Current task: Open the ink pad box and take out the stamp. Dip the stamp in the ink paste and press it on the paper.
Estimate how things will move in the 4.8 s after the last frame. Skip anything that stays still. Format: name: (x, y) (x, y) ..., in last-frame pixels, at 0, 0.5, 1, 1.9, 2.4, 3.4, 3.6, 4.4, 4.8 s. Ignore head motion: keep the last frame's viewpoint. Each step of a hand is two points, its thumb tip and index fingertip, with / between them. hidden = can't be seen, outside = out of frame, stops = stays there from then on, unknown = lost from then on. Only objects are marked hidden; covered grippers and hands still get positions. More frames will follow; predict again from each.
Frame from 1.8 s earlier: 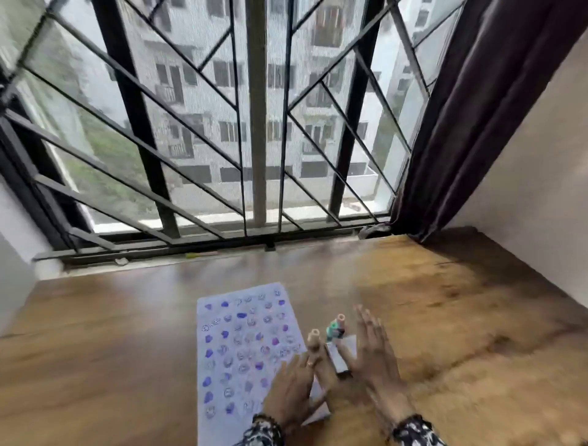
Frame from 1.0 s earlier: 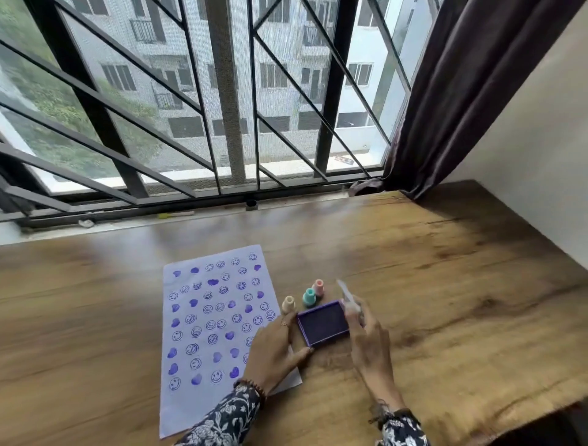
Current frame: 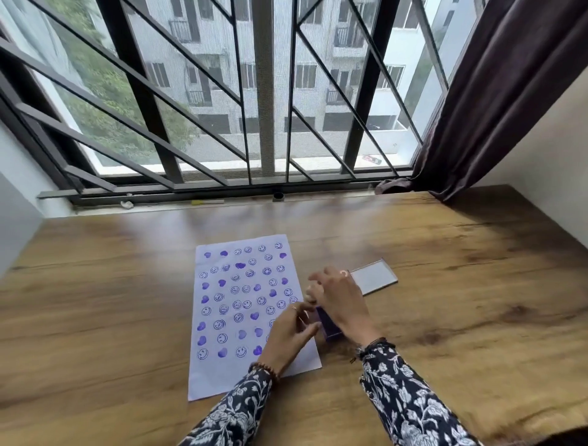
cream stamp: (311, 295) (319, 285) (332, 294) (343, 310) (325, 312) (325, 310) (319, 316) (295, 346) (294, 348)
left hand: (320, 323)/(315, 310) (310, 293)/(312, 285) (330, 292)/(330, 289) (332, 325)/(321, 288) (329, 336)/(318, 301) (329, 338)/(317, 300) (298, 326)/(297, 295) (276, 360)/(276, 317) (275, 360)/(275, 317)
right hand: (312, 282)/(310, 276) (326, 284)/(321, 279) (336, 291)/(331, 283) (341, 308)/(343, 305) (326, 302)/(329, 302) (325, 300)/(325, 296) (321, 316)/(323, 312) (289, 339)/(292, 338) (293, 347)/(296, 340)

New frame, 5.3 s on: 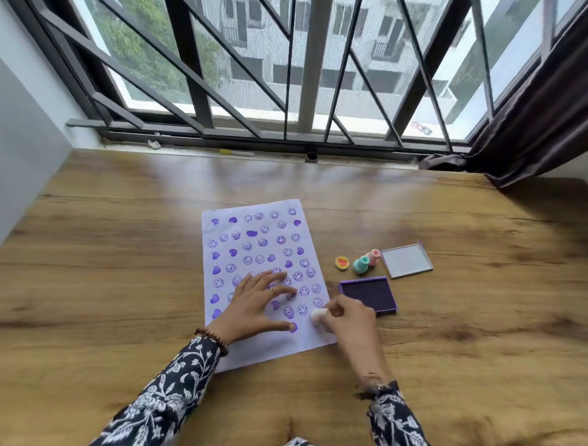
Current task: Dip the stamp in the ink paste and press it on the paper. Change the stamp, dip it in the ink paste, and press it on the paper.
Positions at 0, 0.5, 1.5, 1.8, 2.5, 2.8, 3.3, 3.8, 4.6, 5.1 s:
cream stamp: (319, 315) (378, 288) (354, 265) (349, 262) (335, 253) (329, 255) stops
teal stamp: (361, 265) (361, 265) hidden hidden (359, 265) (357, 262) (368, 271) (371, 293) (353, 296) (354, 296)
yellow-green stamp cap: hidden hidden hidden hidden hidden hidden (354, 265) (326, 282) hidden hidden
left hand: (295, 324)/(298, 288) (339, 263)/(343, 252) (339, 263)/(345, 272) (335, 262)/(340, 268) (337, 258)/(331, 244) (345, 254)/(343, 241) (358, 278)/(360, 261) (341, 293)/(335, 268) (355, 316)/(348, 277) (356, 315)/(349, 276)
right hand: (317, 314)/(320, 314) (383, 291)/(377, 287) (353, 271)/(360, 261) (348, 266)/(350, 254) (361, 262)/(365, 253) (364, 263)/(369, 252) (381, 264)/(366, 265) (376, 292)/(373, 287) (360, 289)/(355, 286) (358, 292)/(354, 290)

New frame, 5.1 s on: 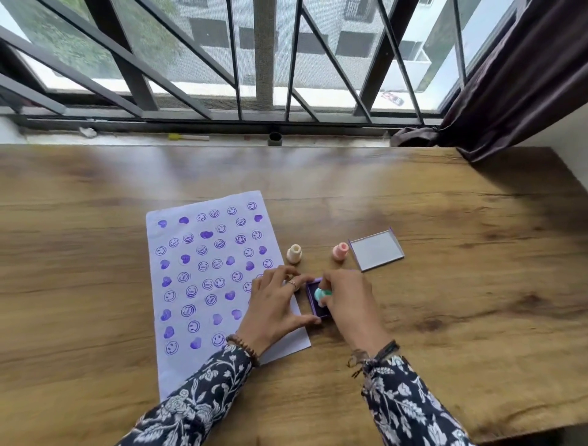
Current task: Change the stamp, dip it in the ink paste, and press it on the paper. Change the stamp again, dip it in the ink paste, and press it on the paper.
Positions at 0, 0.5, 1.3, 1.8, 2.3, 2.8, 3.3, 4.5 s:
teal stamp: (322, 295) (327, 297) (291, 321) (287, 322) (330, 289) (323, 288) (310, 286) (304, 268)
pink stamp: (340, 251) (340, 251) (340, 251) (340, 251) (340, 251) (340, 251) (340, 251) (328, 255)
left hand: (324, 318)/(316, 275) (307, 336)/(303, 275) (281, 349)/(273, 290) (282, 349)/(274, 291) (298, 284)/(299, 261) (300, 291)/(298, 287) (299, 287)/(305, 282) (317, 268)/(313, 253)
right hand: (326, 292)/(322, 290) (326, 302)/(328, 295) (293, 316)/(291, 311) (296, 314)/(289, 306) (329, 289)/(330, 286) (322, 289)/(322, 283) (312, 289)/(312, 275) (338, 250)/(334, 241)

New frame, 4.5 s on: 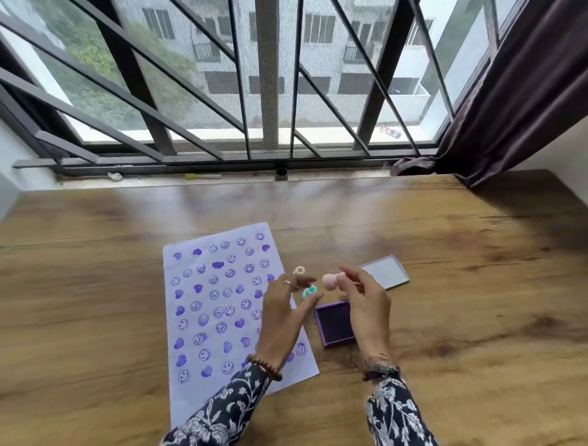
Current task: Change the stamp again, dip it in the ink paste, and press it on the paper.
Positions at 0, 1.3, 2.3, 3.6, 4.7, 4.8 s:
pink stamp: (334, 280) (341, 321) (318, 330) (183, 388) (244, 345) (261, 340)
orange stamp cap: hidden (315, 320) (243, 328) (165, 363) hidden hidden
left hand: (322, 292)/(317, 279) (320, 330)/(322, 306) (253, 340)/(256, 321) (175, 373)/(180, 353) (232, 333)/(229, 345) (249, 333)/(245, 345)
right hand: (342, 275)/(337, 266) (343, 311)/(341, 314) (316, 325)/(315, 325) (183, 389)/(180, 391) (240, 356)/(239, 338) (256, 348)/(256, 331)

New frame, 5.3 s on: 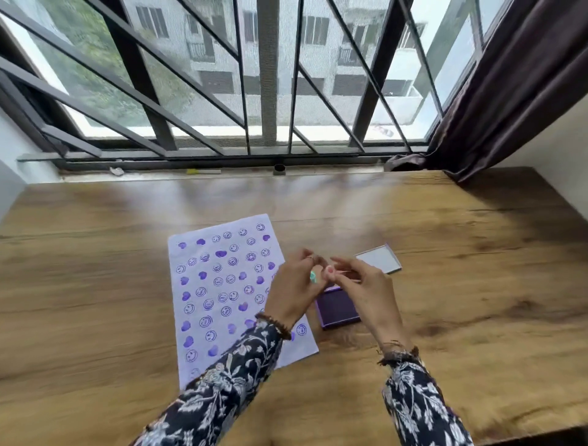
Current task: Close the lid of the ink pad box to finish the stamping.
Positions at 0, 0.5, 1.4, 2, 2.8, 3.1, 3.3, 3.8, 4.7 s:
white ink pad lid: (379, 260) (373, 263) (352, 297) (343, 303) (340, 310) (344, 308) (344, 312) (337, 310) (337, 303)
pink stamp: (328, 272) (333, 253) stops
left hand: (331, 270)/(327, 266) (336, 250)/(329, 250) (333, 330)/(316, 277) (324, 332)/(317, 292) (322, 329)/(317, 293) (327, 328)/(317, 291) (326, 329)/(317, 291) (321, 329)/(321, 294) (286, 330)/(269, 294)
right hand: (327, 273)/(326, 259) (398, 261)/(395, 255) (344, 319)/(341, 309) (323, 314)/(345, 295) (317, 323)/(356, 294) (323, 324)/(362, 293) (320, 326)/(361, 296) (317, 324)/(355, 288) (308, 311)/(354, 292)

